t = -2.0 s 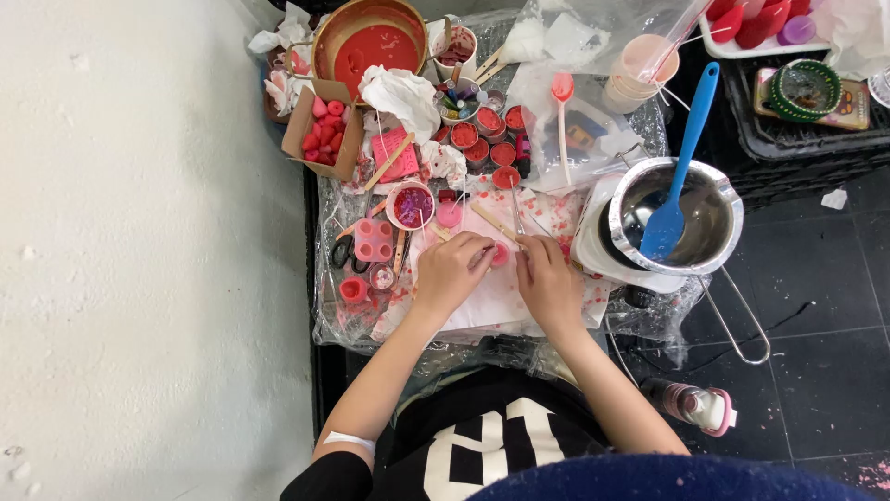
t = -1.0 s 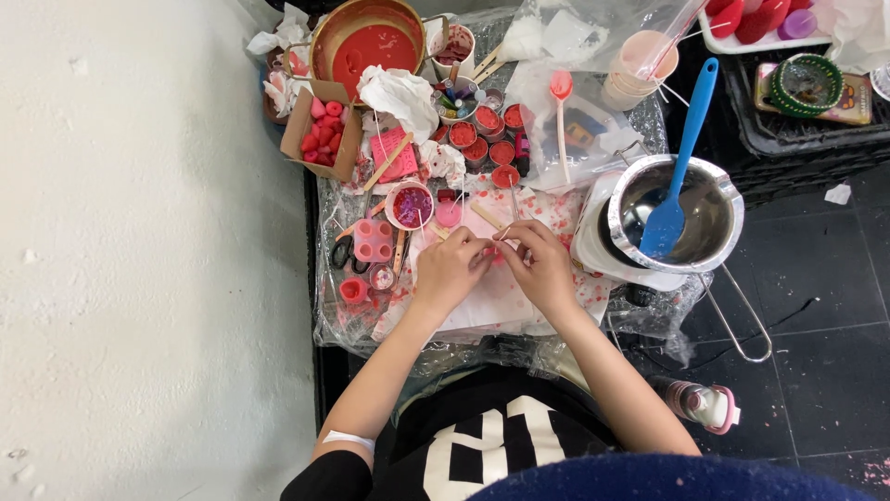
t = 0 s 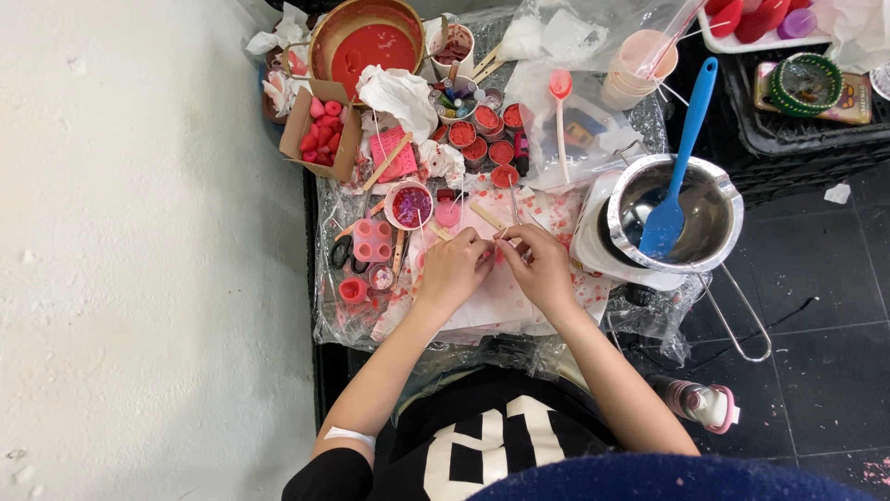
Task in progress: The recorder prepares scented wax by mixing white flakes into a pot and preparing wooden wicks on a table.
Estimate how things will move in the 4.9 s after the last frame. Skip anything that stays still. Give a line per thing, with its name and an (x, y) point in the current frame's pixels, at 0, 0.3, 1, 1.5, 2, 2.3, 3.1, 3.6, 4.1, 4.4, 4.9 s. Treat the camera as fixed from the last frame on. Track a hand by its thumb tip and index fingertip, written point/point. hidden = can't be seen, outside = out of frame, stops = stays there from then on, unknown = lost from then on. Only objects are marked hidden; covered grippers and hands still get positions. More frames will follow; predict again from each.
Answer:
left hand: (492, 255)/(487, 251) (492, 254)/(489, 249) (490, 257)/(488, 249) (491, 254)/(488, 247) (490, 257)/(489, 247) (459, 288)/(453, 275) (348, 219)/(353, 217) (367, 209)/(367, 207) (360, 224)/(367, 200) (362, 220)/(365, 207) (370, 221)/(371, 199)

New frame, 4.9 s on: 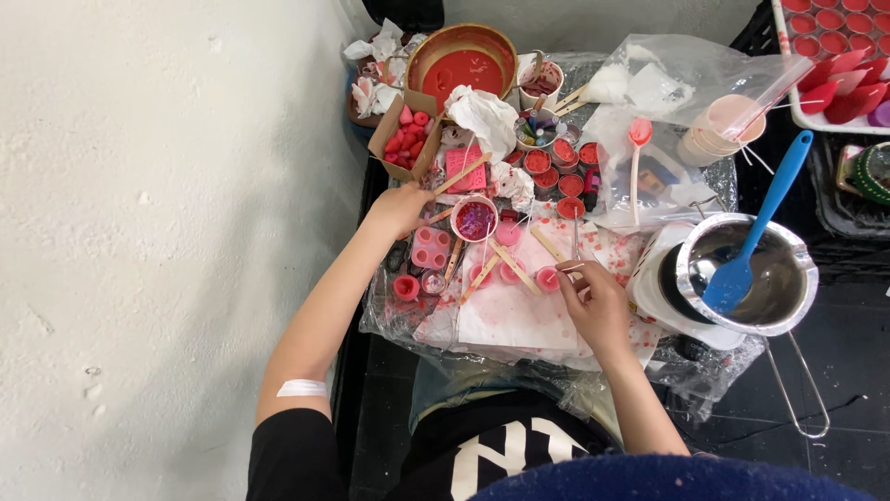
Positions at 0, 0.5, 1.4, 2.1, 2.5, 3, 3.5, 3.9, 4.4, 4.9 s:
pink tweezers: hidden (426, 214) (415, 213) (523, 300) (540, 290) (562, 312) (584, 313) (579, 300) stops
left hand: (423, 228)/(428, 207) (418, 230)/(423, 211) (405, 196)/(398, 193) (525, 281)/(520, 272) (542, 273)/(536, 259) (560, 311)/(556, 293) (578, 271)/(576, 259) (570, 271)/(568, 262) stops
right hand: (558, 277)/(561, 271) (558, 276)/(561, 269) (559, 276)/(556, 262) (566, 278)/(571, 245) (573, 292)/(600, 246) (549, 321)/(560, 316) (574, 308)/(581, 311) (566, 290)/(573, 297) stops

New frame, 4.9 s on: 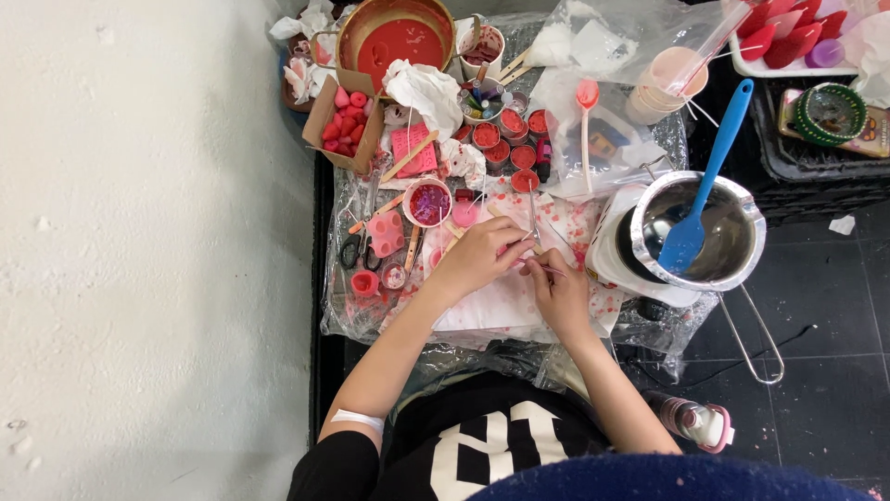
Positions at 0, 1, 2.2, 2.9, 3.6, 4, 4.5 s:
left hand: (528, 248)/(530, 239) (529, 248)/(525, 240) (525, 243)/(524, 235) (519, 237)/(517, 228) stops
right hand: (531, 261)/(535, 266) (543, 260)/(545, 260) (518, 260)/(521, 245) (518, 262)/(521, 253) (528, 261)/(535, 258) stops

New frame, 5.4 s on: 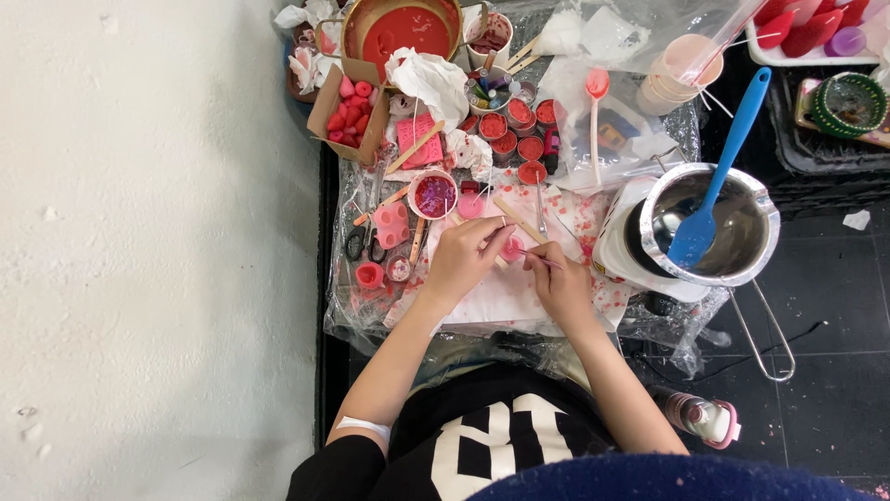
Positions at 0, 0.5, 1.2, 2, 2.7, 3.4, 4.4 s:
pink tweezers: (537, 255) (535, 256) (542, 273) (548, 267) (550, 259) (562, 236) hidden
wooden wick holder stick: (520, 221) (520, 221) (520, 221) (520, 221) (520, 221) (522, 225) (518, 203)
right hand: (529, 255)/(534, 255) (529, 257)/(534, 256) (527, 264)/(529, 261) (532, 260)/(537, 256) (534, 270)/(548, 241) (540, 247)/(552, 252) (542, 241)/(555, 239)

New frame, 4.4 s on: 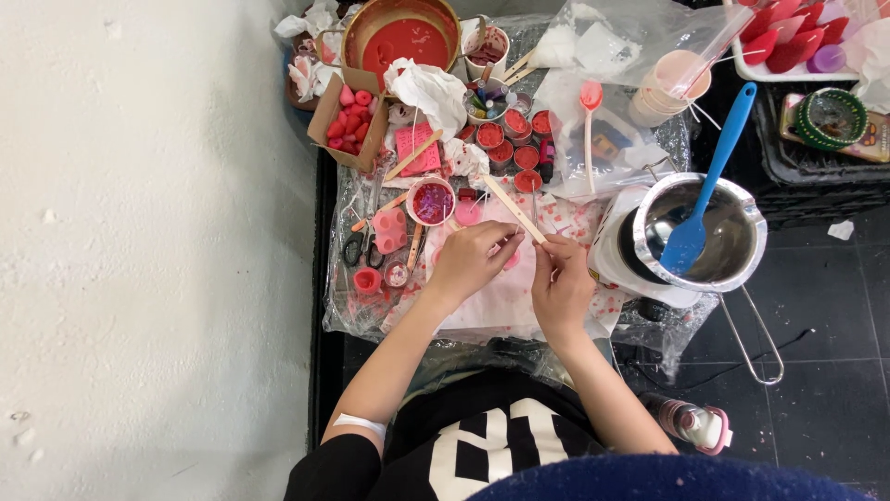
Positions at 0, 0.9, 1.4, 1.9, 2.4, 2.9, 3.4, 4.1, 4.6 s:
wooden wick holder stick: (516, 210) (516, 225) (517, 248) (516, 260) (512, 260) (512, 258) (511, 257) (508, 253) (507, 249)
left hand: (521, 239)/(514, 235) (523, 247)/(510, 238) (517, 244)/(507, 221) (519, 240)/(515, 232) (518, 242)/(514, 234) (516, 244)/(511, 236) (515, 245)/(509, 234) (497, 260)/(491, 237) (474, 305)/(467, 284)
right hand: (539, 248)/(552, 245) (541, 260)/(554, 258) (531, 273)/(544, 271) (523, 281)/(535, 282) (510, 280)/(524, 276) (512, 279)/(522, 271) (515, 277)/(525, 268) (518, 275)/(529, 265) (500, 284)/(504, 264)

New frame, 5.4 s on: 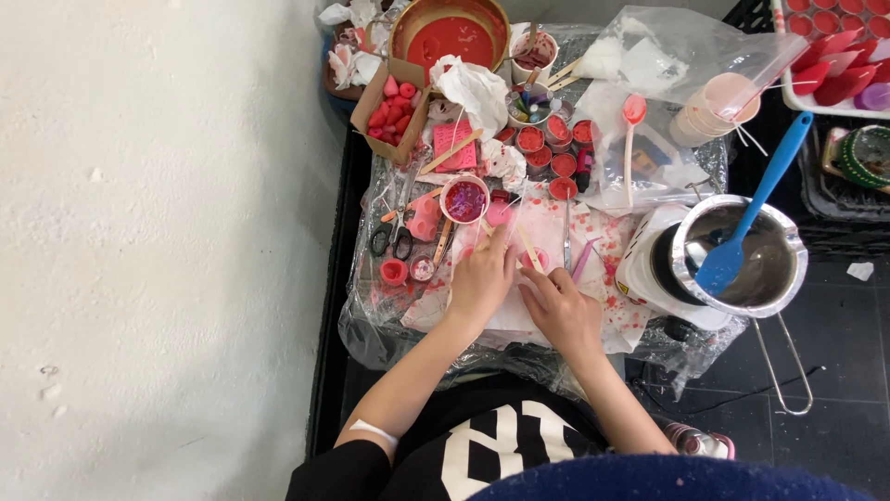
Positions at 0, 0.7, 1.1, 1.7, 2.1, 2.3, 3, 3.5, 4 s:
wooden wick holder stick: (499, 242) (505, 248) (510, 256) (513, 258) (510, 253) (508, 253) stops
left hand: (513, 249)/(502, 225) (511, 250)/(503, 245) (507, 250)/(503, 242) (508, 249)/(505, 240) (510, 250)/(506, 242) (511, 252)/(508, 244) (512, 254)/(506, 246) (509, 254)/(504, 247) (488, 277)/(484, 266)
right hand: (523, 288)/(525, 269) (525, 286)/(529, 269) (525, 287)/(531, 275) (527, 283)/(537, 277) (521, 286)/(533, 282) (519, 288)/(531, 284) (532, 272)/(536, 266) (536, 269)/(537, 264) (544, 273)/(545, 267)

